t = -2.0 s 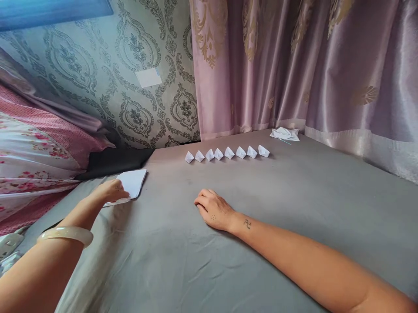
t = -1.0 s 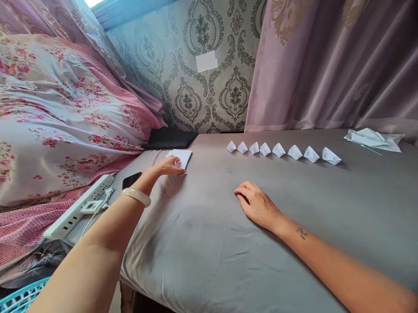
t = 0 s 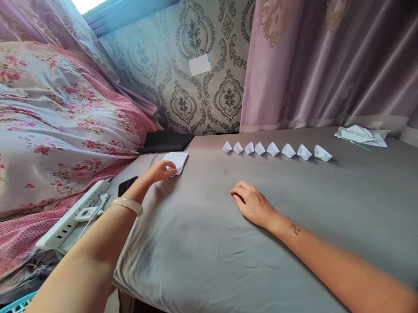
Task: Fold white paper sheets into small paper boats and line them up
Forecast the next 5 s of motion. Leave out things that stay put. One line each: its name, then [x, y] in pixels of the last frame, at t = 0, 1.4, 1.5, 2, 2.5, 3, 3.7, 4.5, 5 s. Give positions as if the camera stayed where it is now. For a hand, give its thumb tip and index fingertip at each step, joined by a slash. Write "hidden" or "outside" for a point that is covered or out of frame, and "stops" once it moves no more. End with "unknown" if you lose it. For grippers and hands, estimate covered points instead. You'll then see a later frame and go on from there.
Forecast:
white paper sheet: [175, 162] [255, 191] [255, 193] [259, 201] [256, 197] stops
left hand: [178, 171]/[175, 170] [236, 201]/[253, 198] [234, 203]/[252, 199] [241, 211]/[256, 213] [250, 207]/[248, 211] [244, 194]/[240, 207] [243, 191]/[237, 202] [243, 191]/[238, 197] [248, 201]/[250, 201]
right hand: [237, 196]/[230, 198] [275, 207]/[254, 197] [275, 209]/[255, 195] [282, 214]/[264, 215] [274, 210]/[267, 213] [271, 195]/[278, 212] [270, 195]/[278, 208] [270, 195]/[278, 206] [276, 202]/[264, 195]

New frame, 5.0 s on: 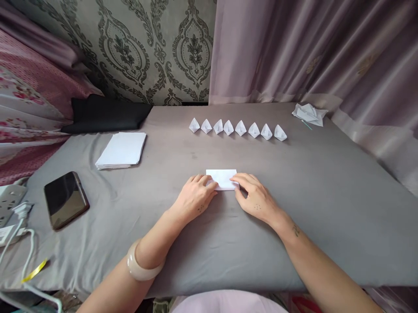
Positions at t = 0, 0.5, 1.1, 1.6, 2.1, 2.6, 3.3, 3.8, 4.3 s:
white paper sheet: [221, 179] [223, 171] [224, 172] [224, 175] [222, 173] stops
left hand: [214, 189]/[217, 186] [211, 181]/[217, 176] [216, 180]/[224, 176] [218, 184]/[223, 181] [218, 182]/[218, 184] [215, 173]/[215, 179] [215, 174]/[212, 182] [214, 174]/[211, 183] [214, 174]/[211, 174]
right hand: [239, 187]/[229, 180] [233, 184]/[226, 179] [238, 181]/[226, 174] [233, 188]/[222, 177] [233, 183]/[226, 179] [229, 170]/[233, 178] stops

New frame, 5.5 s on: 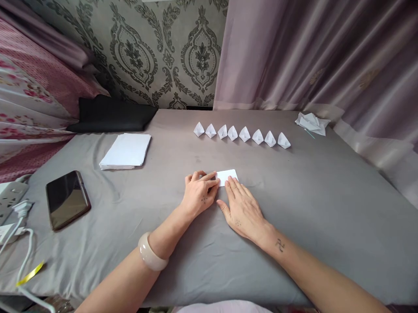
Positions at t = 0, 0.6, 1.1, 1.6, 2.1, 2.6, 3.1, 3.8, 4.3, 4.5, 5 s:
left hand: [218, 185]/[222, 184] [219, 186]/[216, 178] [217, 183]/[219, 184] [210, 186]/[218, 179] [212, 191]/[218, 191] [216, 184]/[217, 186] [216, 183]/[217, 185] [217, 183]/[216, 186] [216, 182]/[215, 185] [214, 185]/[219, 187] [209, 199]/[218, 190]
right hand: [220, 201]/[226, 181] [231, 186]/[233, 176] [237, 183]/[243, 163] [233, 185]/[224, 184] [234, 190]/[224, 187] [232, 185]/[228, 185] [230, 179]/[231, 183] [229, 179]/[232, 183] [230, 178]/[232, 183] [231, 178]/[233, 182] [227, 195]/[216, 185]

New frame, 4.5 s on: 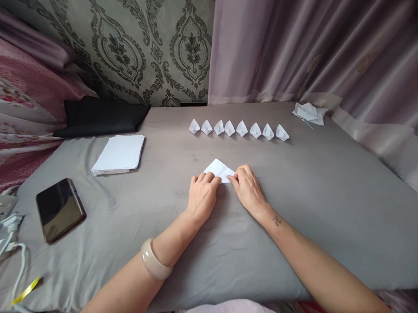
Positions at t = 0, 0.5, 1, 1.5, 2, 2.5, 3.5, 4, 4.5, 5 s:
left hand: [214, 184]/[219, 185] [209, 199]/[218, 189] [209, 195]/[214, 190] [207, 175]/[209, 167] [219, 195]/[220, 182] [219, 187]/[226, 186] [224, 179]/[218, 184] [223, 179]/[217, 183] [223, 179]/[216, 182] [219, 175]/[214, 180]
right hand: [230, 176]/[233, 179] [227, 193]/[215, 184] [225, 195]/[227, 180] [222, 194]/[222, 181] [230, 188]/[224, 180] [237, 189]/[226, 187] [242, 191]/[228, 189] [244, 191]/[229, 190] [243, 192]/[225, 188] [241, 191]/[227, 191]

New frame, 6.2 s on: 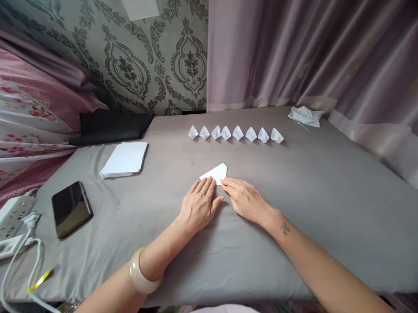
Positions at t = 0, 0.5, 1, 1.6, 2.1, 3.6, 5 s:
left hand: [222, 198]/[216, 182] [206, 181]/[211, 174] [209, 190]/[223, 185] [214, 187]/[217, 189] [217, 183]/[217, 178] [208, 176]/[210, 178] [213, 190]/[216, 181]
right hand: [232, 193]/[220, 190] [232, 194]/[219, 189] [234, 183]/[218, 176] [223, 178]/[222, 179] [226, 176]/[224, 169] [223, 176]/[218, 176] [232, 185]/[225, 179]

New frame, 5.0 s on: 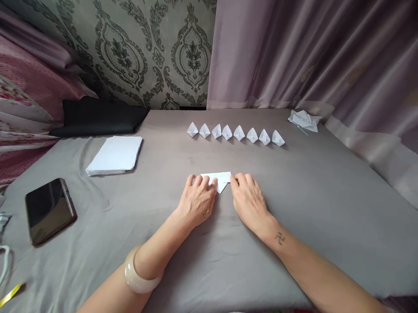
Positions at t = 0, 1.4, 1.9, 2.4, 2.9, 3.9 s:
left hand: [214, 192]/[217, 182] [203, 191]/[208, 187] [209, 179]/[202, 186] [210, 183]/[207, 183] [215, 181]/[215, 177] [207, 183]/[208, 185]
right hand: [235, 188]/[227, 181] [215, 190]/[210, 176] [221, 180]/[221, 182] [224, 181]/[220, 167] [228, 181]/[224, 169] [227, 182]/[225, 185]

